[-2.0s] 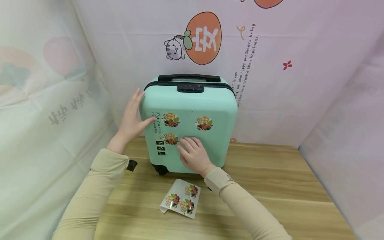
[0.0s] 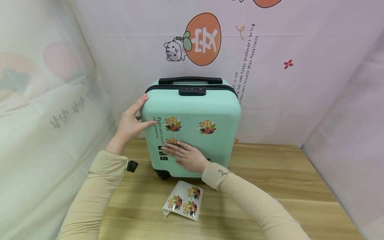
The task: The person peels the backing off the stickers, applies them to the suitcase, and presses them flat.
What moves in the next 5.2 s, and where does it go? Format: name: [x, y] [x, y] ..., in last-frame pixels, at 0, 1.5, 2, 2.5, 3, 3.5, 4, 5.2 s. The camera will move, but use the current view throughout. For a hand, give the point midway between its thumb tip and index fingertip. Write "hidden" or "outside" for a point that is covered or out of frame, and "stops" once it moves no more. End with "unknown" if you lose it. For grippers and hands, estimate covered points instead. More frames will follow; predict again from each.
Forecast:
right hand: [173, 158] [179, 151] [178, 156] [183, 154] [182, 154] [172, 153] [167, 155] [172, 156]

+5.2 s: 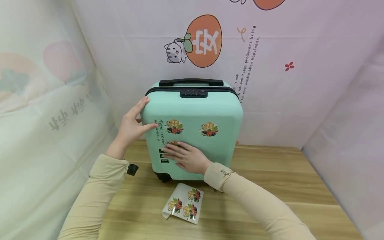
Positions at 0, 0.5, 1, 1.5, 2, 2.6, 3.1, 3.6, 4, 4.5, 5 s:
colorful fruit sticker: [175, 205] [175, 205] [175, 205] [175, 205] [175, 205] [175, 205] [175, 205] [176, 207] [177, 207] [181, 203] [185, 200]
left hand: [158, 112] [158, 112] [158, 111] [156, 118] [155, 141] [171, 178] [175, 196] [173, 198] [173, 200] [178, 194] [185, 190]
right hand: [173, 158] [180, 158] [186, 156] [194, 165] [203, 172] [202, 190] [200, 207] [198, 214] [197, 210] [192, 194] [194, 189]

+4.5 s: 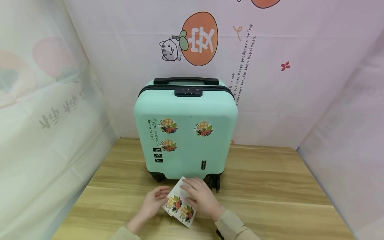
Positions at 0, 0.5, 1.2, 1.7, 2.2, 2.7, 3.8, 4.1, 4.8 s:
white sticker backing sheet: [181, 203] [182, 201] [189, 192] [194, 180] [194, 185] [194, 188] [199, 192] [199, 191] [200, 187]
colorful fruit sticker: [175, 203] [178, 201] [186, 191] [190, 179] [189, 182] [189, 183] [194, 186] [195, 185] [198, 180]
left hand: [173, 193] [179, 190] [188, 183] [189, 172] [188, 172] [191, 172] [192, 177] [194, 176] [196, 171]
right hand: [186, 194] [188, 189] [200, 186] [206, 176] [205, 177] [201, 181] [203, 180] [204, 179] [201, 174]

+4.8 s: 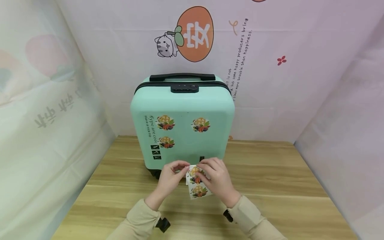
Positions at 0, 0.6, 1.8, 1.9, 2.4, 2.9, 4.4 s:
right hand: [200, 170] [199, 172] [196, 177] stops

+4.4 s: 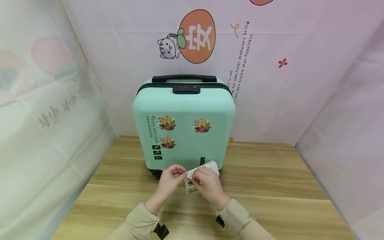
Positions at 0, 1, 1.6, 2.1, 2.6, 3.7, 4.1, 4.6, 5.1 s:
white sticker backing sheet: [198, 177] [189, 199] [186, 195] [187, 198] stops
colorful fruit sticker: [191, 182] [189, 184] [200, 167] [201, 165] [198, 169] [195, 169] [196, 164] [198, 154] [198, 147]
left hand: [191, 173] [176, 193] [172, 194] [171, 199] [188, 168] [193, 166] [195, 162] [197, 154] [198, 147]
right hand: [195, 180] [196, 185] [206, 165] [209, 161] [205, 159] [211, 154] [204, 159] [205, 152] [206, 146]

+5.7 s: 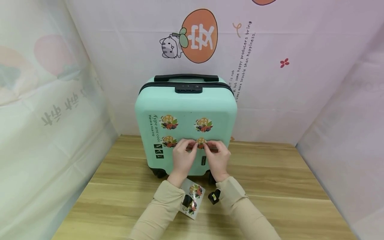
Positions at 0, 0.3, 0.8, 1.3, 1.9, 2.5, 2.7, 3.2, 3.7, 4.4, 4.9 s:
left hand: [202, 143] [202, 143] [202, 143] [201, 143] [201, 142] [192, 146] [183, 144] [162, 116] [168, 105] [171, 105] [172, 106]
right hand: [209, 143] [209, 142] [210, 142] [210, 142] [210, 142] [214, 142] [218, 141] [211, 148] [201, 153] [198, 150] [193, 158]

